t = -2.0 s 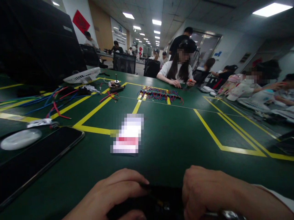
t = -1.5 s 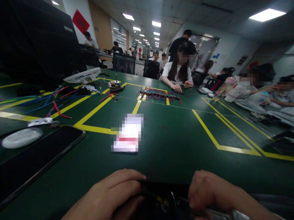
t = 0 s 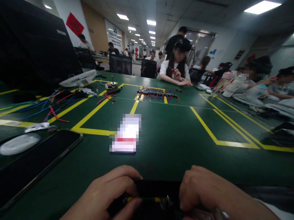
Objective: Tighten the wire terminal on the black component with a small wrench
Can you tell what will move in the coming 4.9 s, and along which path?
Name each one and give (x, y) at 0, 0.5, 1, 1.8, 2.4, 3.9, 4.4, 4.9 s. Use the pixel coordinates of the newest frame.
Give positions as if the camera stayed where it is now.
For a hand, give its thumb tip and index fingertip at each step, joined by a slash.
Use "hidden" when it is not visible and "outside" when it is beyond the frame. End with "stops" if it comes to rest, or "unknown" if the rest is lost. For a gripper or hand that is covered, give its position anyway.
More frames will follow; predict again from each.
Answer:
small silver wrench: (200, 213) (199, 210) (209, 194) (202, 207) (212, 209) (207, 218) (201, 213) (202, 202)
left hand: (130, 200)/(137, 207) (130, 195)/(137, 204) (132, 193)/(137, 202) (133, 196)/(136, 206) (132, 193)/(137, 204) (133, 194)/(136, 205) (134, 192)/(137, 203) (133, 195)/(135, 206)
right hand: (181, 213)/(188, 219) (169, 206)/(177, 214) (183, 201)/(193, 206) (188, 205)/(184, 214) outside/(159, 210) (163, 218)/(170, 199) outside/(158, 210) (186, 214)/outside

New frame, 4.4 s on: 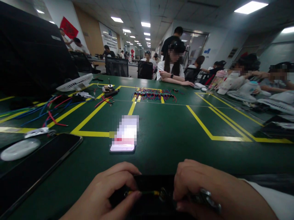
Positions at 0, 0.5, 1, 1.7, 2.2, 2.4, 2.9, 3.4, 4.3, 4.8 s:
small silver wrench: (193, 197) (196, 190) (193, 202) (191, 186) (201, 192) (195, 198) (191, 189) (192, 182) (192, 190) (191, 181)
right hand: (152, 216)/(155, 198) (181, 201)/(181, 208) (167, 208)/(179, 206) (180, 203)/(179, 207) (186, 197)/(191, 200) (178, 206)/(181, 206) (171, 198)/(170, 197) (160, 205)/(161, 194) (180, 203)/(180, 206) (181, 194)/(179, 207)

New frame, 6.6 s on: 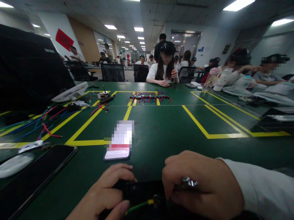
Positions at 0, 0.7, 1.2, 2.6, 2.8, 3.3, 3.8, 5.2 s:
small silver wrench: (183, 183) (186, 205) (184, 194) (190, 208) (188, 198) (181, 193) (184, 189) (186, 197)
left hand: (123, 197)/(126, 217) (124, 199)/(117, 218) (124, 193)/(118, 212) (127, 194)/(117, 215) (126, 195)/(116, 217) (126, 194)/(118, 214) stops
right hand: (178, 201)/(176, 206) outside/(147, 211) outside/(161, 213) (170, 208)/(176, 215) (180, 203)/(178, 206) (175, 198)/(173, 203) (178, 191)/(167, 205) (168, 206)/(166, 212)

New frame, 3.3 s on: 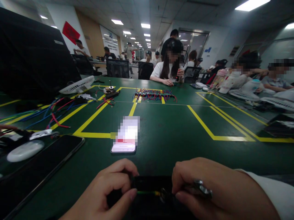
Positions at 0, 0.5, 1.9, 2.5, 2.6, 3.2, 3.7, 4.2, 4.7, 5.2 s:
small silver wrench: (189, 189) (194, 185) (194, 193) (191, 198) (191, 197) (189, 188) (197, 196) (193, 200) (192, 189) (199, 198)
right hand: (183, 194)/(181, 198) (187, 187)/(176, 199) (176, 201)/(174, 205) (178, 205)/(184, 205) (180, 204)/(186, 206) (179, 198)/(180, 202) (182, 201)/(186, 201) (156, 199)/(160, 191) (163, 196)/(166, 190) (185, 201)/(190, 204)

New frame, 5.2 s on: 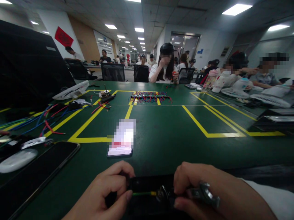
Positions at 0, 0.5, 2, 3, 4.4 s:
small silver wrench: (192, 194) (185, 191) (187, 191) (186, 191) (189, 203)
left hand: (129, 190)/(120, 208) (128, 191)/(120, 209) (129, 193)/(116, 211) (129, 197)/(121, 214) (128, 197)/(118, 215)
right hand: (180, 198)/(183, 199) (175, 193)/(176, 198) (172, 203)/(178, 199) (175, 194)/(174, 202) (146, 210)/(156, 201)

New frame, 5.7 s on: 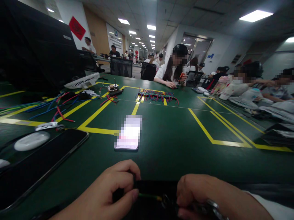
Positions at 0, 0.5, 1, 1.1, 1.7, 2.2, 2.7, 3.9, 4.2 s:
small silver wrench: (198, 208) (203, 209) (202, 210) (202, 210) (198, 206) (199, 199) (198, 206) (205, 211) (198, 211)
left hand: (135, 188)/(125, 203) (136, 186)/(128, 202) (135, 187)/(125, 203) (135, 187)/(124, 202) (135, 189)/(124, 204) (153, 189)/(139, 195) (136, 188)/(125, 203) stops
right hand: (183, 208)/(184, 215) (186, 214)/outside unknown

